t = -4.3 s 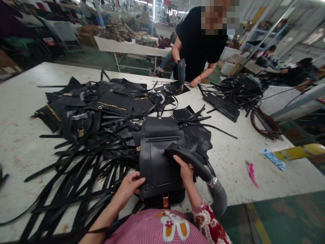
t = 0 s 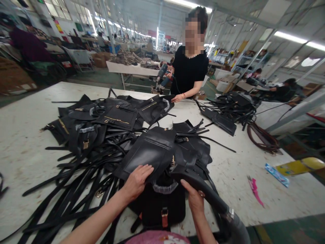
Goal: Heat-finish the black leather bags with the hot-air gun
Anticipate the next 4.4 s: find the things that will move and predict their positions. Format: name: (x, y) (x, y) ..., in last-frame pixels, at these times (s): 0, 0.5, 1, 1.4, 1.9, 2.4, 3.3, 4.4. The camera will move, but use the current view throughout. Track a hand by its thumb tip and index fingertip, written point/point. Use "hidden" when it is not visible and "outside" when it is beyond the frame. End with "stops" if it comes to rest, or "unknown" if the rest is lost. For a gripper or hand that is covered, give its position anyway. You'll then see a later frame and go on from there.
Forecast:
black hot-air gun nozzle with grey hose: (201, 186) (223, 188) (204, 191) (186, 193) (193, 193) (194, 200) (177, 189) (177, 182)
black leather bag with gold zipper: (148, 155) (150, 148) (151, 163) (149, 163) (150, 164) (152, 163) (152, 167) (158, 188)
left hand: (145, 177)/(155, 168) (123, 146)/(129, 139) (146, 184)/(146, 178) (153, 185)/(152, 184) (154, 187)/(153, 185) (156, 187)/(155, 186) (131, 186)/(130, 181) (144, 210)/(151, 195)
right hand: (183, 182)/(186, 175) (211, 190)/(206, 184) unknown

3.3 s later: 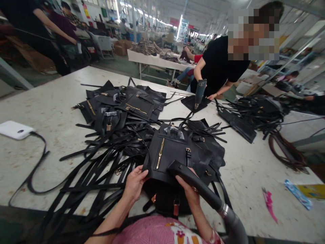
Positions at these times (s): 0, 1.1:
black leather bag with gold zipper: (169, 157) (175, 178)
left hand: (149, 170)/(148, 166) (163, 194)/(167, 182)

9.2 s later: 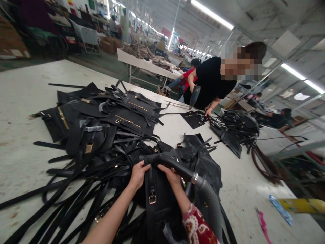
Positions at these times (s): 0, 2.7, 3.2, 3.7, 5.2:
black hot-air gun nozzle with grey hose: (170, 164) hidden hidden outside outside
black leather bag with gold zipper: (164, 197) (170, 192) (165, 180) (167, 181) (166, 185)
left hand: (153, 165)/(152, 161) (172, 229)/(169, 230) (150, 202)/(152, 199) (153, 225)/(154, 221) (155, 228)/(152, 230)

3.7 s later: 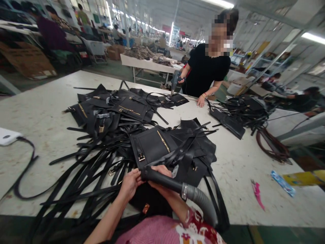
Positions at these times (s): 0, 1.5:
black hot-air gun nozzle with grey hose: (162, 180) (158, 188)
right hand: (149, 179)/(150, 169) (145, 188)/(145, 175)

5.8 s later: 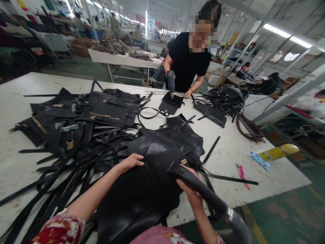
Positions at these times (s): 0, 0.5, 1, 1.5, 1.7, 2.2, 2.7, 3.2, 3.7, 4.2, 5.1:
black hot-air gun nozzle with grey hose: (196, 184) (165, 157) (167, 155) (172, 174) (167, 169) (191, 166) (187, 182) (202, 182) (195, 172) (202, 174) (207, 187)
black leather bag with gold zipper: (142, 190) (136, 191) (138, 189) (146, 182) (145, 182) (143, 178) (145, 175) (146, 172) (147, 170) (147, 170) (156, 163)
left hand: (146, 166)/(147, 165) (147, 160)/(151, 158) (151, 160)/(151, 159) (149, 148)/(147, 150) (149, 148)/(147, 151) (148, 146)/(146, 147) unknown
right hand: (174, 177)/(177, 166) (154, 157)/(158, 153) (154, 155)/(157, 150) (159, 170)/(162, 160) (154, 163)/(156, 155) (174, 161)/(178, 155) (174, 174)/(177, 165) (187, 173)/(191, 167) (182, 168)/(186, 160) (187, 166)/(191, 161) (191, 176)/(196, 168)

